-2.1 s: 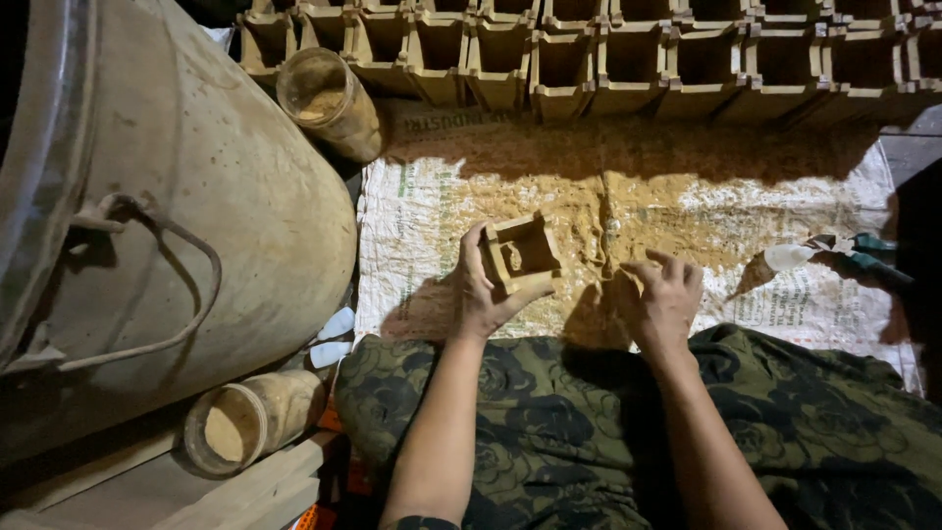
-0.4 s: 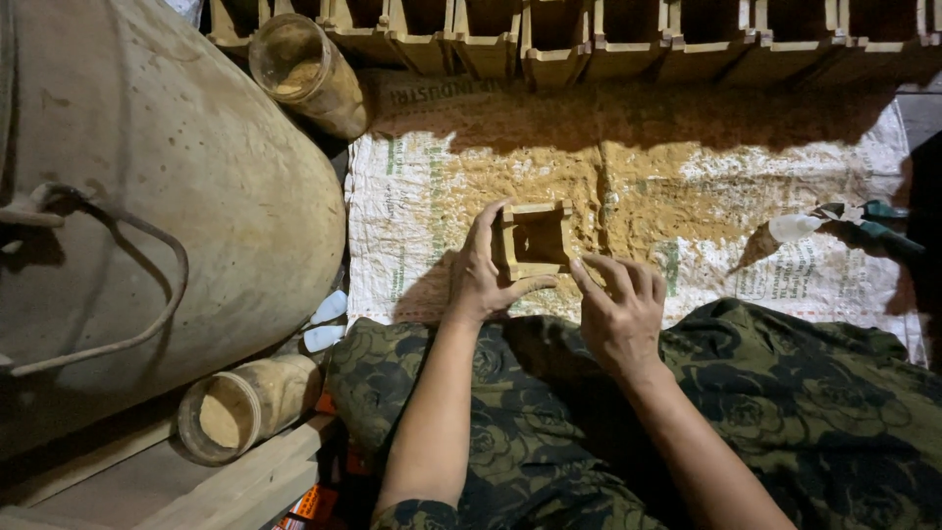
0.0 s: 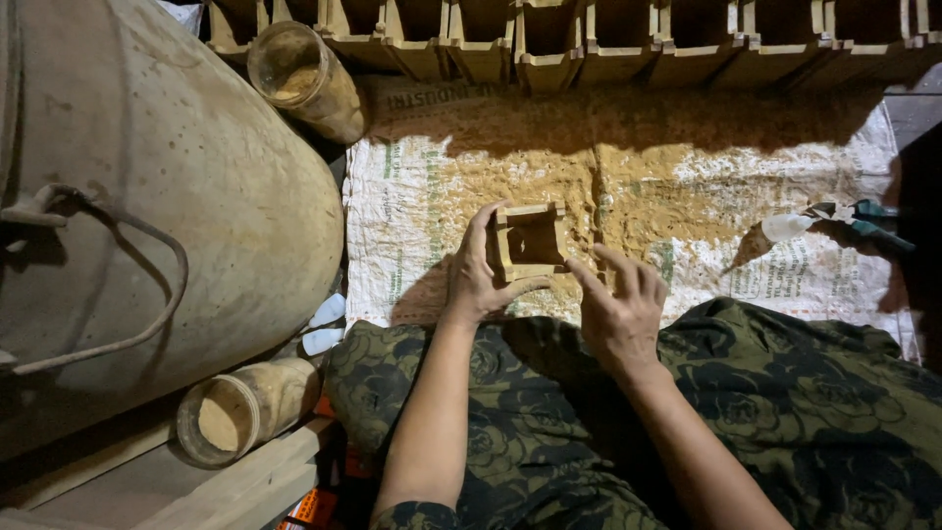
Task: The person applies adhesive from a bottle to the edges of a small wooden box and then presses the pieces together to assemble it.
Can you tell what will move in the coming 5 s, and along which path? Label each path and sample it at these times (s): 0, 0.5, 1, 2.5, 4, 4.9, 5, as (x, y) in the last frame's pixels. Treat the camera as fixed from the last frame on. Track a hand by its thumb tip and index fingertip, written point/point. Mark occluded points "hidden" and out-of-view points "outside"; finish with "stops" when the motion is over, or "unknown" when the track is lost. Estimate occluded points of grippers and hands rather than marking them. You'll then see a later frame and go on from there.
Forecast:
right hand: (600, 282)/(577, 265) (599, 284)/(573, 268) (610, 269)/(602, 263) (525, 280)/(521, 284) (555, 292)/(522, 283) (584, 270)/(590, 270) (574, 271)/(579, 273)

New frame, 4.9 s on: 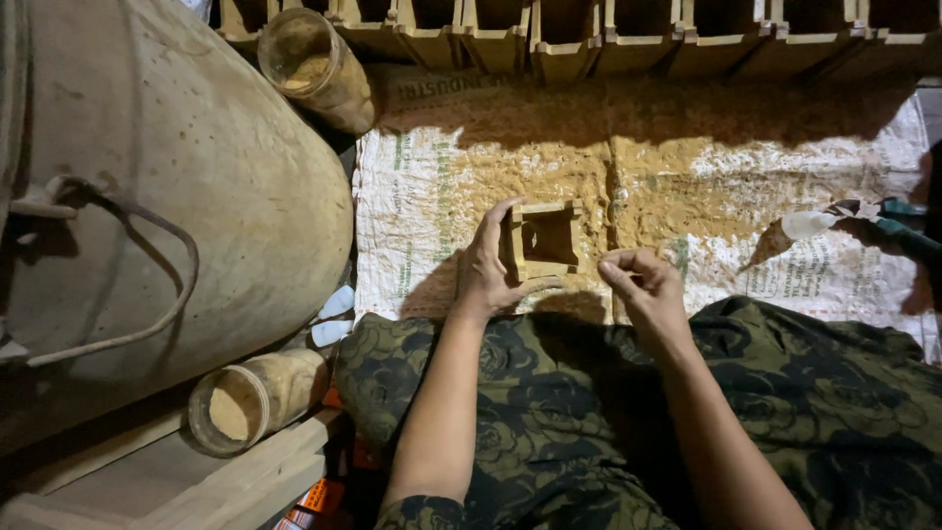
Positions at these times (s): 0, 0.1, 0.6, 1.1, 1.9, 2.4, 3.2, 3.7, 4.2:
small white glue bottle: (807, 224) (807, 224) (807, 224) (807, 224) (807, 224) (807, 224) (807, 224) (807, 224) (789, 215)
right hand: (599, 264)/(605, 264) (590, 265)/(594, 268) (583, 265)/(597, 260) (594, 307)/(581, 273) (609, 265)/(611, 265) (608, 232)/(612, 229) (567, 203)/(578, 194) (777, 233)/(839, 226) (818, 199)/(792, 196)

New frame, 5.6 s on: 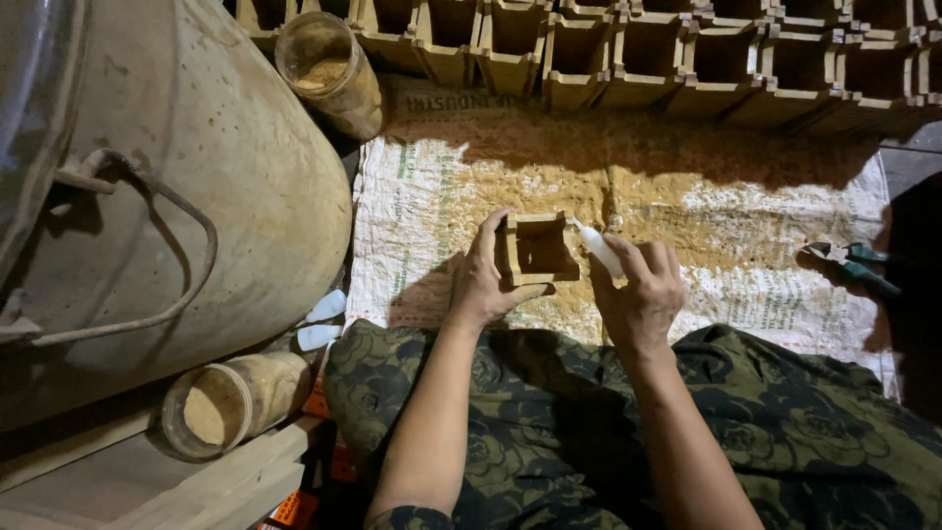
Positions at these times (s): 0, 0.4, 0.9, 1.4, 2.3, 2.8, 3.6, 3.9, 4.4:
small open wooden box: (540, 247) (540, 247) (541, 247) (540, 247) (544, 251) (545, 253) (561, 262) stops
small white glue bottle: (601, 250) (597, 252) (594, 251) (593, 251) (606, 254) (605, 255) (571, 254) stops
left hand: (549, 292)/(512, 212) (548, 289)/(515, 213) (549, 287)/(516, 212) (547, 285)/(516, 211) (548, 290)/(518, 212) (546, 291)/(517, 213) (551, 285)/(531, 224) (549, 280)/(533, 222) (540, 268)/(536, 223)
right hand: (599, 253)/(607, 238) (597, 252)/(602, 242) (595, 248)/(599, 242) (596, 249)/(598, 243) (610, 257)/(612, 247) (608, 258)/(610, 249) (565, 262)/(579, 247) (566, 261)/(578, 248) (580, 261)/(578, 247)

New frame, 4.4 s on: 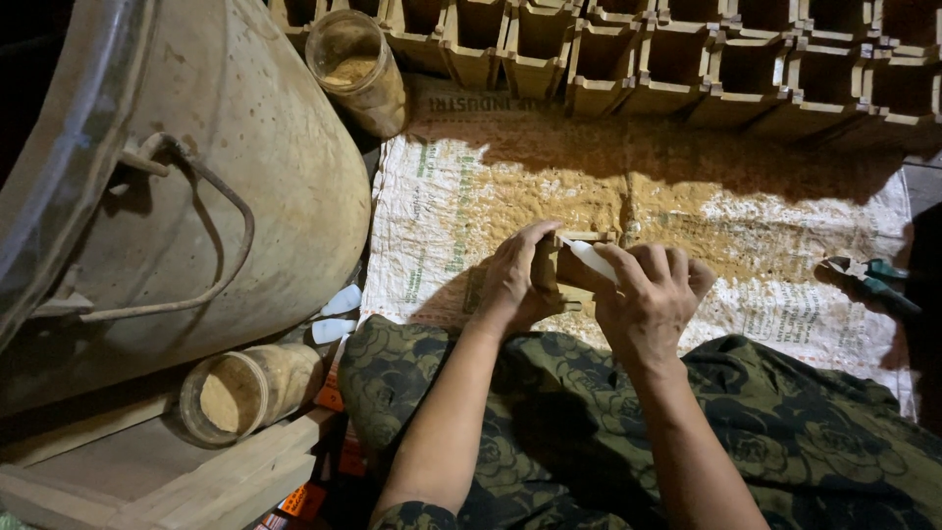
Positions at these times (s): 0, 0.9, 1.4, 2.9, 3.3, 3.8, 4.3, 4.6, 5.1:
small open wooden box: (578, 268) (575, 270) (560, 250) (558, 250) (558, 252) (546, 286) (576, 289) (589, 298) (824, 196)
small white glue bottle: (593, 259) (607, 259) (604, 299) (634, 297) (634, 298) (760, 341) (791, 342) (792, 328) (789, 317)
left hand: (557, 271)/(555, 226) (566, 293)/(549, 231) (567, 294)/(531, 217) (576, 294)/(534, 216) (574, 294)/(531, 218) (561, 319)/(517, 244) (588, 319)/(531, 251) (602, 330)/(575, 260) (801, 244)/(808, 141)
right hand: (602, 265)/(601, 251) (619, 263)/(614, 249) (599, 299)/(610, 286) (623, 301)/(639, 285) (625, 298)/(643, 287) (744, 346)/(757, 330) (779, 337)/(796, 331) (787, 332)/(796, 320) (785, 326)/(795, 305)

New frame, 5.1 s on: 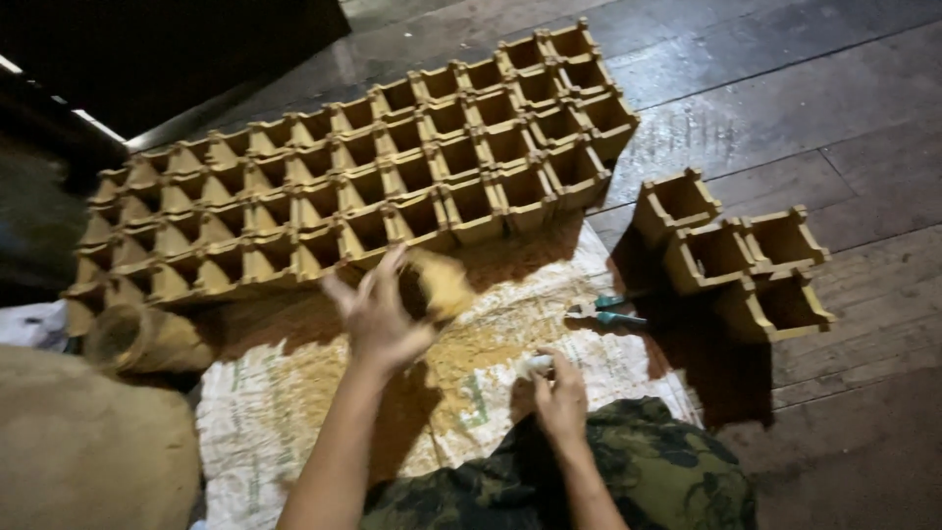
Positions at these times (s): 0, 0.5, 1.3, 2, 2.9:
small open wooden box: (433, 287) (676, 90) (655, 108) (651, 101) (653, 95)
small white glue bottle: (537, 365) (532, 345) (536, 331) (531, 327) hidden
left hand: (446, 328)/(401, 248) (678, 130)/(682, 40) (681, 127)/(656, 66) (653, 146)/(626, 83) (676, 97)/(635, 41)
right hand: (538, 375)/(537, 353) (529, 354)/(539, 333) (532, 345)/(533, 321) (523, 339)/(531, 315) (525, 337)/(523, 324)

